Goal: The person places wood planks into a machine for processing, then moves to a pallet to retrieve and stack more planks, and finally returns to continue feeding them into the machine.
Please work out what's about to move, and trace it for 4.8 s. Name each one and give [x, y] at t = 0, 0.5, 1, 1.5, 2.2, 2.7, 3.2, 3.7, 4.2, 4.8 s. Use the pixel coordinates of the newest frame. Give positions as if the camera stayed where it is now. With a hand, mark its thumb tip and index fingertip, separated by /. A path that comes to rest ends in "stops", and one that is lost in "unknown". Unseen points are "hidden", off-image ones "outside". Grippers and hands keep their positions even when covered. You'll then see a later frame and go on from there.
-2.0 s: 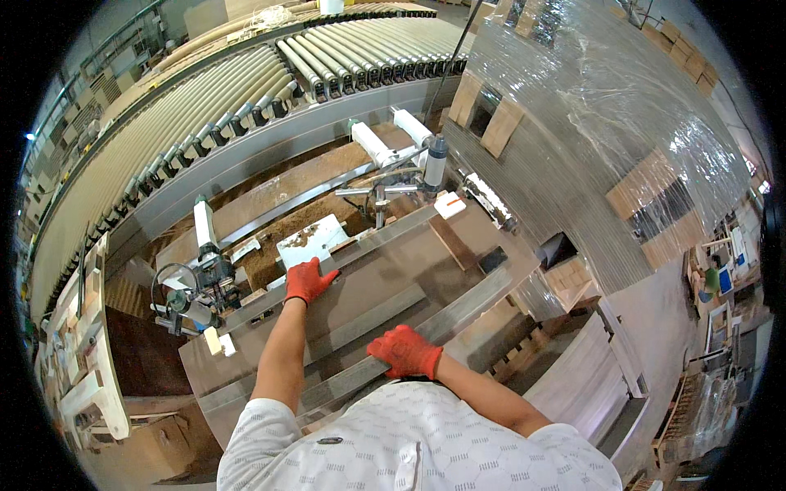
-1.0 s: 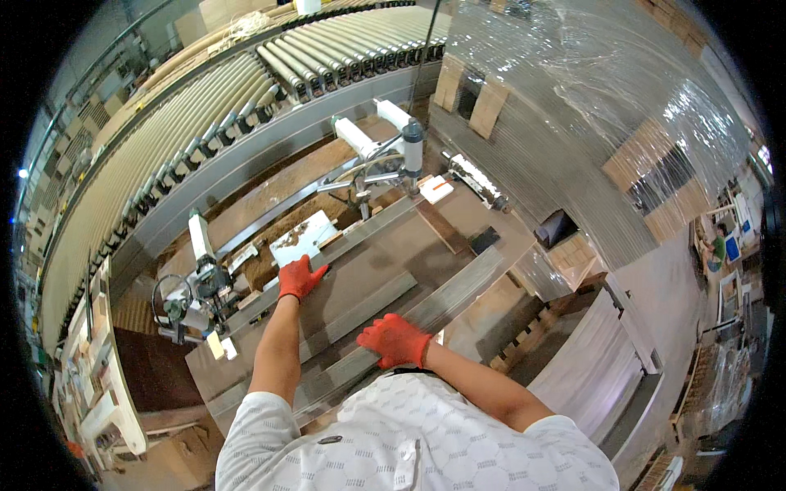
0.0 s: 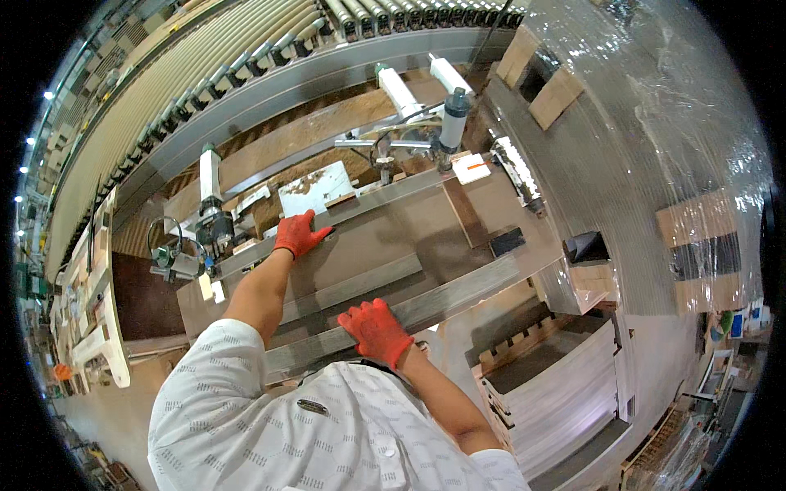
long grey wood plank: [327, 218] [325, 218] [330, 218] [327, 219] [326, 222] [324, 223] [317, 229] [361, 255] [336, 282] [292, 313]
left hand: [329, 230]/[309, 223] [327, 230]/[309, 222] [328, 231]/[309, 222] [330, 231]/[310, 224] [330, 232]/[311, 224] [332, 233]/[313, 225] [329, 235]/[315, 222] [349, 271]/[350, 245] [323, 296]/[330, 271] [272, 338]/[269, 312]
right hand: [359, 341]/[349, 324] [356, 353]/[350, 321] [357, 356]/[352, 321] [353, 353]/[345, 330] [358, 349]/[346, 328] [357, 350]/[347, 328] [359, 355]/[351, 328] [343, 358]/[347, 323] [337, 342]/[341, 319] [345, 298]/[334, 288]

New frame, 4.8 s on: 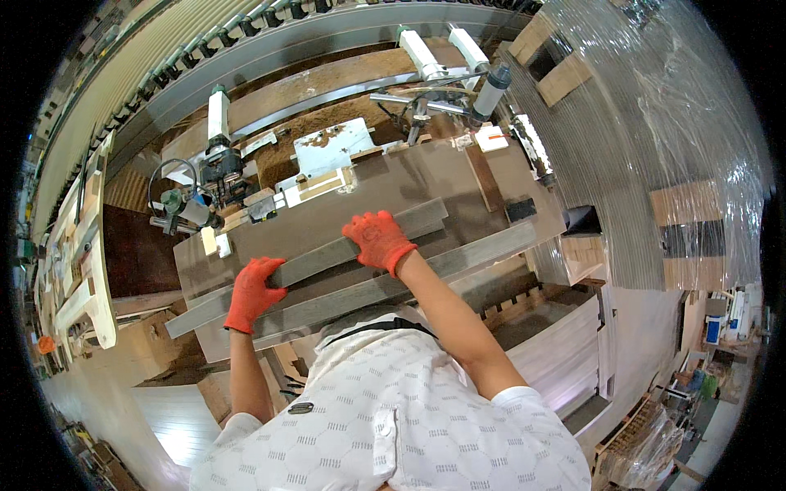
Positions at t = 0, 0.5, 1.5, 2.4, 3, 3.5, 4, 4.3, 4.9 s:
long grey wood plank: [309, 263] [322, 258] [316, 247] [300, 251] [317, 252] [322, 256] [350, 240] stops
long grey wood plank: [368, 292] [368, 292] [368, 292] [368, 292] [368, 292] [368, 292] [374, 286] [353, 226] [339, 179]
left hand: [286, 289]/[285, 261] [287, 287]/[289, 258] [305, 257]/[301, 250] [322, 250]/[338, 230] [326, 252]/[329, 239] [327, 255]/[324, 243] [383, 305]/[373, 277] [350, 248]/[341, 220] [340, 189]/[327, 173]
right hand: [365, 250]/[354, 239] [382, 240]/[368, 227] [393, 213]/[376, 198] [410, 219]/[397, 197] [411, 222]/[395, 208] [409, 233]/[393, 216] [433, 244]/[441, 223] [440, 255]/[451, 240] [407, 253]/[414, 241]

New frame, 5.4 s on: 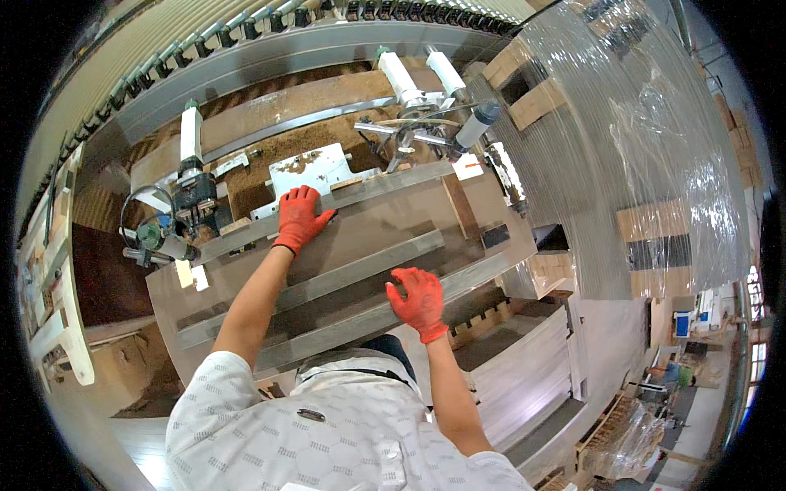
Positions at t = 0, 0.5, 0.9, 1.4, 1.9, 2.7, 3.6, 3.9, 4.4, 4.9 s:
long grey wood plank: [319, 205] [329, 204] [330, 199] [332, 201] [331, 201] [327, 197] [335, 206] [333, 186] [376, 253] [313, 298]
left hand: [330, 212]/[315, 200] [327, 205]/[305, 196] [324, 200]/[301, 189] [330, 206]/[307, 198] [331, 203]/[308, 197] [329, 200]/[306, 193] [328, 206]/[313, 192] [296, 189]/[288, 176] [336, 246]/[327, 225] [277, 297]/[274, 279]
right hand: [388, 286]/[396, 274] [352, 336]/[358, 305] [358, 322]/[355, 304] [363, 331]/[355, 310] [364, 326]/[358, 306] [359, 320]/[355, 299] [362, 323]/[356, 299] [350, 322]/[346, 300] [366, 299]/[368, 268] [393, 255]/[379, 232]

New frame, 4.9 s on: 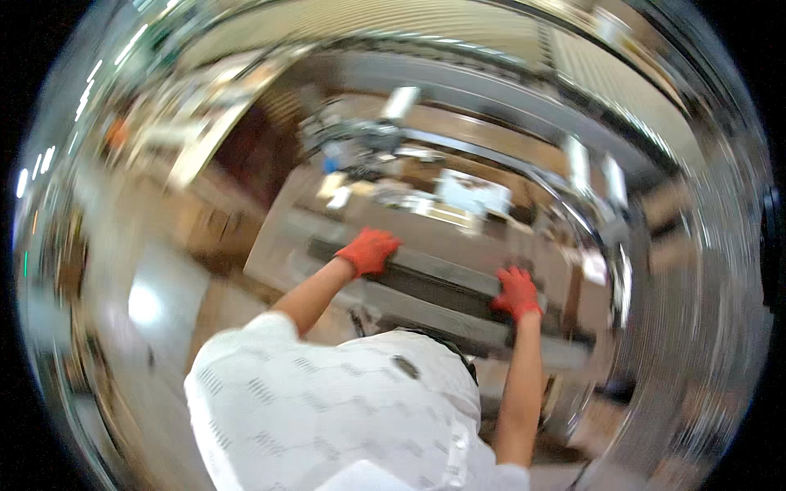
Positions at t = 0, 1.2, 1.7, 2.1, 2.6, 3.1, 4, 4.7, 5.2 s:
long grey wood plank: [424, 313] [446, 288] [462, 218] [461, 221] [464, 224] [467, 223] [472, 226] [466, 227] [467, 221]
left hand: [384, 262]/[394, 248] [436, 303]/[446, 279] [459, 231]/[463, 212] [463, 229]/[463, 211] [475, 236]/[464, 219] [478, 236]/[467, 219] [481, 240]/[470, 221] [475, 235]/[465, 217] [477, 231]/[465, 214]
right hand: [495, 305]/[497, 278] [517, 318]/[537, 300] [463, 309]/[477, 291] [464, 311]/[477, 297] [462, 302]/[470, 275] [464, 298]/[465, 276] [469, 304]/[471, 279] [463, 298]/[463, 272] [465, 293]/[464, 270]

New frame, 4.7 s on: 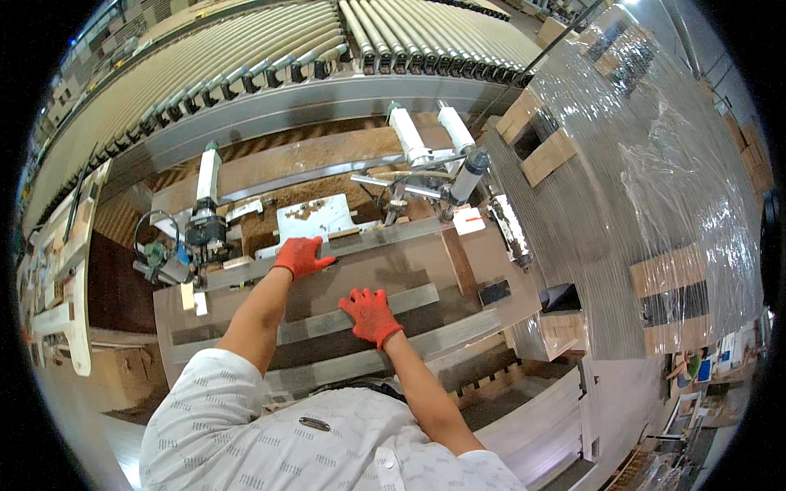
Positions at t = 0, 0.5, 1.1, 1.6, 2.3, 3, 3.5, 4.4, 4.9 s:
long grey wood plank: [323, 252] [321, 246] [320, 251] [322, 246] [337, 282] [304, 328] [289, 326] [286, 328] [283, 329]
left hand: [332, 260]/[315, 248] [331, 256]/[313, 246] [331, 261]/[313, 249] [325, 260]/[310, 244] [335, 298]/[328, 275] [274, 347]/[275, 325] [271, 337]/[274, 323] [180, 343]/[181, 337] [187, 362]/[181, 334]
right hand: [357, 323]/[343, 302] [356, 318]/[342, 300] [354, 368]/[343, 334] [369, 358]/[364, 344] [366, 344]/[371, 310] [395, 314]/[383, 298] [394, 307]/[385, 292] [440, 269]/[438, 269] [437, 312]/[421, 280]

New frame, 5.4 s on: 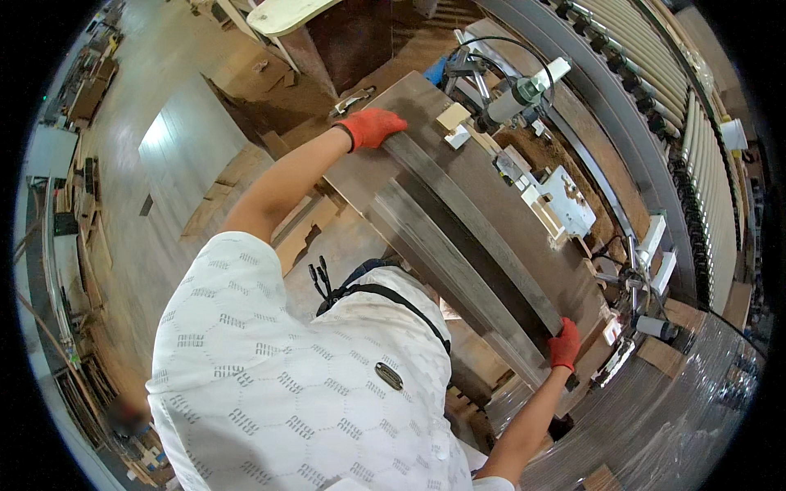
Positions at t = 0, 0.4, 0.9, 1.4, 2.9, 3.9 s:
long grey wood plank: [481, 230] [482, 233] [493, 248] stops
long grey wood plank: [464, 265] [464, 265] [453, 276] [510, 200] [528, 207] [537, 213]
left hand: [381, 137]/[403, 128] [382, 142]/[411, 124] [467, 306]/[493, 292] [530, 238]/[549, 227] [556, 247]/[548, 218] [559, 249]/[554, 223]
right hand: [555, 336]/[562, 320] [550, 337]/[560, 319] [539, 348]/[562, 343] [516, 346]/[534, 349] [476, 322]/[500, 302] [485, 320]/[502, 304]

